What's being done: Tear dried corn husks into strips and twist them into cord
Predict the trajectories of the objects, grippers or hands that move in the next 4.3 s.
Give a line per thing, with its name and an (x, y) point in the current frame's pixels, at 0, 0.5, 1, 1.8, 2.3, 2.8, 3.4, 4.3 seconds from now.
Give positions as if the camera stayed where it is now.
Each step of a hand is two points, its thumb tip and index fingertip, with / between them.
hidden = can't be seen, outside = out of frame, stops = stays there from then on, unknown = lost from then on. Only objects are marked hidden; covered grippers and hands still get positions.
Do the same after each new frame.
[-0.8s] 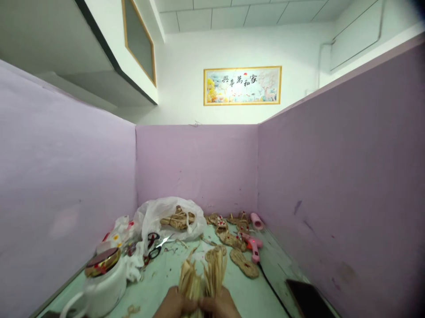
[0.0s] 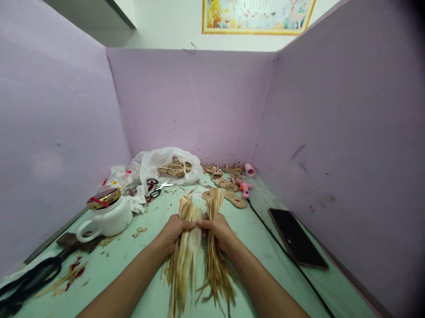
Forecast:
bundle of thin corn husk strips: (215, 243) (215, 245) (214, 246) (215, 245) (215, 244) (232, 230) (263, 223) (215, 247)
left hand: (198, 226)/(198, 220) (197, 228)/(199, 221) (197, 229)/(197, 223) (197, 228)/(198, 222) (197, 226)/(197, 224) (193, 224)/(189, 225) (193, 224)/(189, 224) (196, 230)/(192, 227)
right hand: (197, 223)/(204, 221) (198, 226)/(200, 220) (198, 227)/(200, 220) (200, 226)/(206, 224) (202, 224)/(207, 219) (222, 207)/(225, 201) (260, 197)/(255, 186) (197, 229)/(198, 220)

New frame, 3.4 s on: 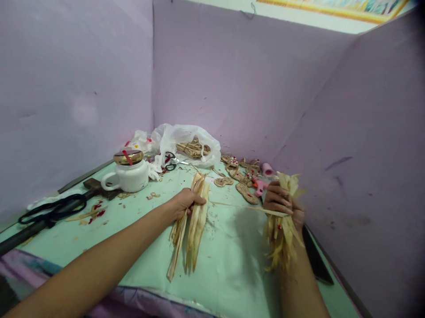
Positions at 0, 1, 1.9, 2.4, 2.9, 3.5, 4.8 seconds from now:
bunch of wide pale corn husks: (193, 219) (193, 223) (196, 225) (190, 216) (195, 220) (196, 226) (198, 226)
bundle of thin corn husk strips: (282, 221) (224, 228) (225, 229) (259, 223) (242, 227) (223, 231) (224, 230)
left hand: (205, 202)/(201, 201) (208, 209)/(204, 205) (210, 209)/(208, 206) (207, 202)/(200, 201) (207, 204)/(202, 202) (209, 211)/(205, 207) (211, 211)/(208, 208)
right hand: (288, 195)/(283, 183) (210, 207)/(211, 200) (216, 210)/(214, 205) (251, 199)/(249, 189) unknown

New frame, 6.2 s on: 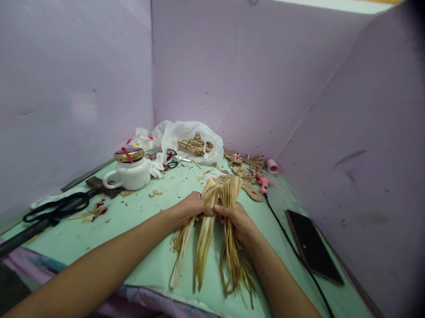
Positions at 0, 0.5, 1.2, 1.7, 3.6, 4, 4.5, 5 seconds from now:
bunch of wide pale corn husks: (201, 227) (198, 222) (198, 220) (201, 224) (199, 219) (200, 227) stops
left hand: (212, 214)/(210, 210) (214, 209)/(209, 207) (211, 205)/(206, 203) (211, 208)/(209, 207) (211, 205)/(207, 204) (213, 213)/(212, 210) stops

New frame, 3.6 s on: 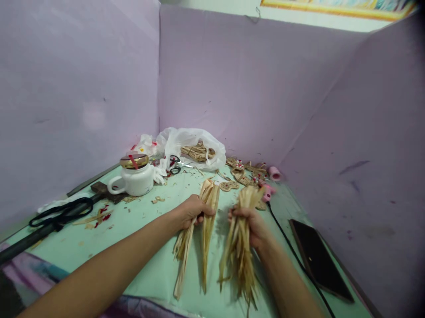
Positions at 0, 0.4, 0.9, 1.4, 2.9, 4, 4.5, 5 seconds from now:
bunch of wide pale corn husks: (202, 227) (203, 235) (204, 235) (201, 236) (198, 221) (204, 235) (205, 232) (196, 224)
bundle of thin corn husk strips: hidden (230, 243) (231, 243) (229, 242) (286, 235) (229, 244) (233, 244) (233, 244)
left hand: (214, 213)/(211, 212) (217, 221)/(216, 218) (215, 220)/(213, 218) (215, 220)/(211, 217) (211, 206)/(205, 205) (217, 222)/(213, 219) (219, 217)/(215, 216) (216, 212)/(212, 210)

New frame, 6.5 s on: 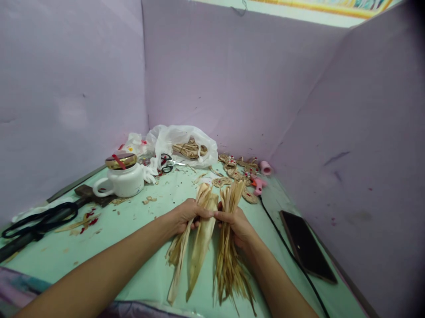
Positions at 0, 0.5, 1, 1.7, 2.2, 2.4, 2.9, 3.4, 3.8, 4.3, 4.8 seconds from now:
bunch of wide pale corn husks: (196, 233) (195, 234) (195, 235) (200, 232) (188, 221) (183, 218) (194, 228) (198, 232) (197, 235) (198, 236) (190, 222)
bundle of thin corn husk strips: (226, 238) (226, 240) (226, 238) (226, 238) (240, 230) (279, 230) (232, 239) (228, 240) (227, 243) (224, 244) (242, 237)
left hand: (214, 215)/(212, 214) (209, 217)/(208, 216) (209, 219)/(207, 217) (212, 215)/(209, 214) (208, 206)/(203, 206) (203, 204)/(198, 203) (210, 211)/(206, 212) (211, 216)/(210, 215) (209, 219)/(207, 218) (210, 218)/(207, 217) (208, 209)/(202, 209)
right hand: (214, 213)/(219, 208) (212, 216)/(216, 214) (212, 216)/(214, 214) (214, 213)/(215, 211) (235, 202)/(241, 198) (274, 200)/(274, 191) (220, 208)/(224, 206) (213, 215)/(215, 212) stops

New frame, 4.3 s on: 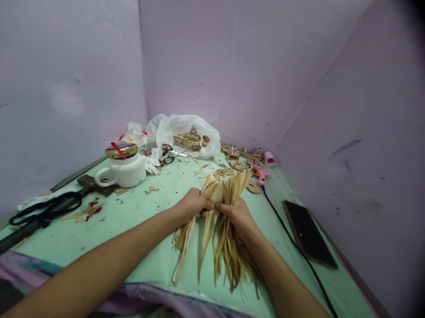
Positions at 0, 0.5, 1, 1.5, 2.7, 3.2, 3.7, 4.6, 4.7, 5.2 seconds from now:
bunch of wide pale corn husks: (201, 223) (193, 209) (189, 210) (192, 213) (201, 221) (202, 220) (191, 206) (195, 220) (193, 218) (197, 219)
bundle of thin corn husk strips: (227, 230) (246, 224) (268, 217) (258, 220) (231, 226) (232, 227) (231, 227) (230, 228) (232, 224) (229, 234)
left hand: (213, 205)/(210, 205) (211, 197)/(205, 197) (209, 195)/(202, 195) (208, 201)/(202, 197) (212, 208)/(208, 206) (217, 204)/(213, 204) (210, 189)/(209, 190) (223, 206)/(216, 208) (220, 198)/(216, 202) (213, 195)/(217, 194)

